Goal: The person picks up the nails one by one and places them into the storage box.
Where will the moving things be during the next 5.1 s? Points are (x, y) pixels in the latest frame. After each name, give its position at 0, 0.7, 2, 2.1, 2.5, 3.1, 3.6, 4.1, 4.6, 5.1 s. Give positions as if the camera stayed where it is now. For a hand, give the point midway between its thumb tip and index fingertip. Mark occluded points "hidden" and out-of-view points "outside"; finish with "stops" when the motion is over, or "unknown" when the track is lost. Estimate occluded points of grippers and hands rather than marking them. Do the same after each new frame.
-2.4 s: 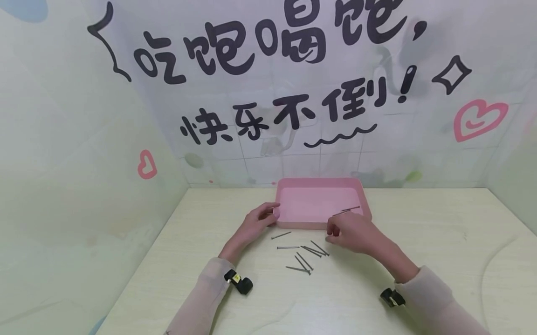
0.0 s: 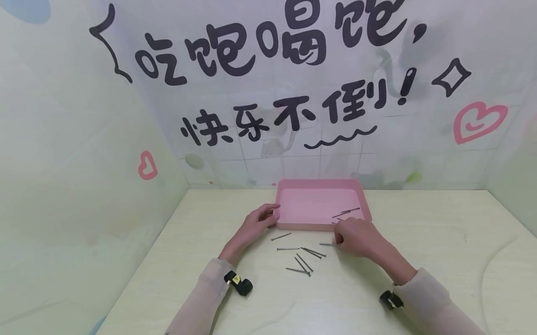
dark metal nail: (329, 244) (329, 237) (347, 210) (347, 209) (349, 205) (348, 203) (347, 202) (354, 215) (348, 218) (346, 217)
right hand: (336, 243) (333, 237) (350, 215) (350, 214) (354, 210) (352, 208) (350, 208) (350, 207) (345, 208) (336, 217)

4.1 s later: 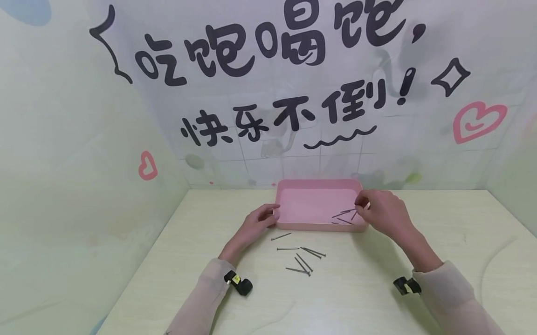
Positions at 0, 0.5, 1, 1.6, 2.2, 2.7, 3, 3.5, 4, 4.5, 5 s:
dark metal nail: (315, 252) (315, 252) (315, 252) (315, 252) (315, 252) (314, 251) (315, 252) (319, 250) (324, 250) (322, 243) (324, 235)
right hand: (350, 207) (345, 208) (336, 216) (314, 244) (314, 251) (317, 253) (319, 252) (325, 252) (330, 250) (326, 244) (326, 237)

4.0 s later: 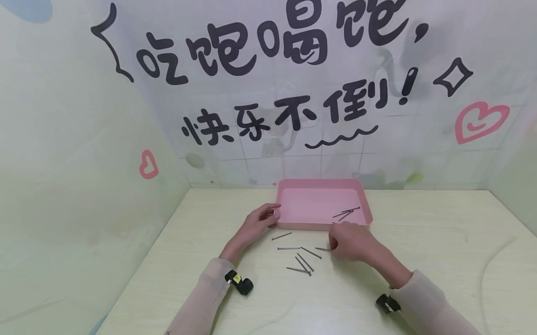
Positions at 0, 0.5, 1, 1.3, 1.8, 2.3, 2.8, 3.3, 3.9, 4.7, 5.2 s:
dark metal nail: (325, 249) (323, 243) (325, 234) (327, 231) (328, 224) (330, 218) (333, 213) (338, 210) (340, 208) (340, 207) (344, 218)
right hand: (330, 250) (327, 244) (327, 237) (328, 233) (329, 228) (331, 222) (335, 219) (341, 216) stops

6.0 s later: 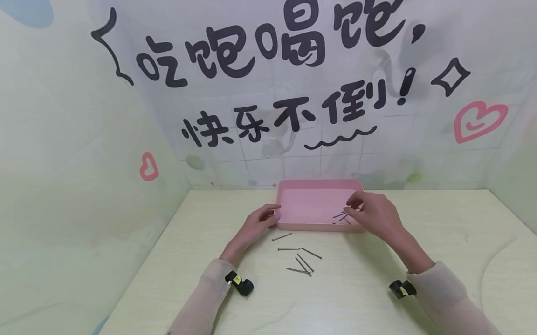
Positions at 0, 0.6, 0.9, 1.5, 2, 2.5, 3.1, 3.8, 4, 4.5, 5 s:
dark metal nail: (312, 253) (312, 253) (312, 253) (312, 253) (311, 253) (311, 253) (314, 253) (319, 252) (320, 249) (321, 245) (321, 241)
right hand: (340, 208) (328, 223) (313, 243) (308, 252) (313, 257) (314, 257) (319, 255) (326, 254) (326, 252) (325, 246) (326, 243)

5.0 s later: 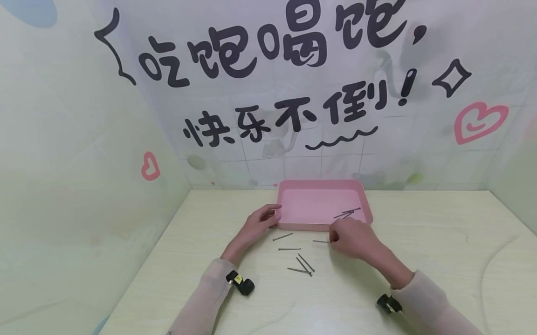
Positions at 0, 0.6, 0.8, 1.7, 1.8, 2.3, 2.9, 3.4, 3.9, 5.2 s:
dark metal nail: (322, 241) (326, 233) (326, 231) (336, 220) (338, 220) (341, 217) (342, 218) (342, 218) (343, 222) (344, 223)
right hand: (327, 243) (329, 236) (329, 234) (337, 225) (339, 223) (343, 220) stops

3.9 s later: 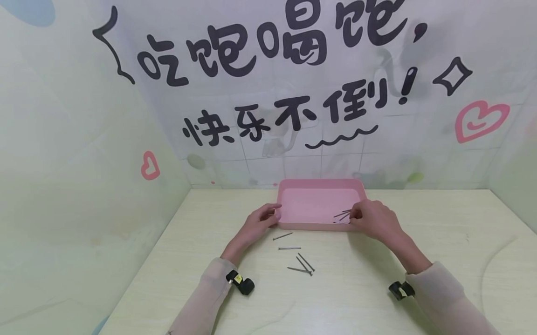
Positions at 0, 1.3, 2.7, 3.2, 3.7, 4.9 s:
right hand: (344, 221) (344, 217) (320, 235) (307, 257) (308, 265) (310, 265)

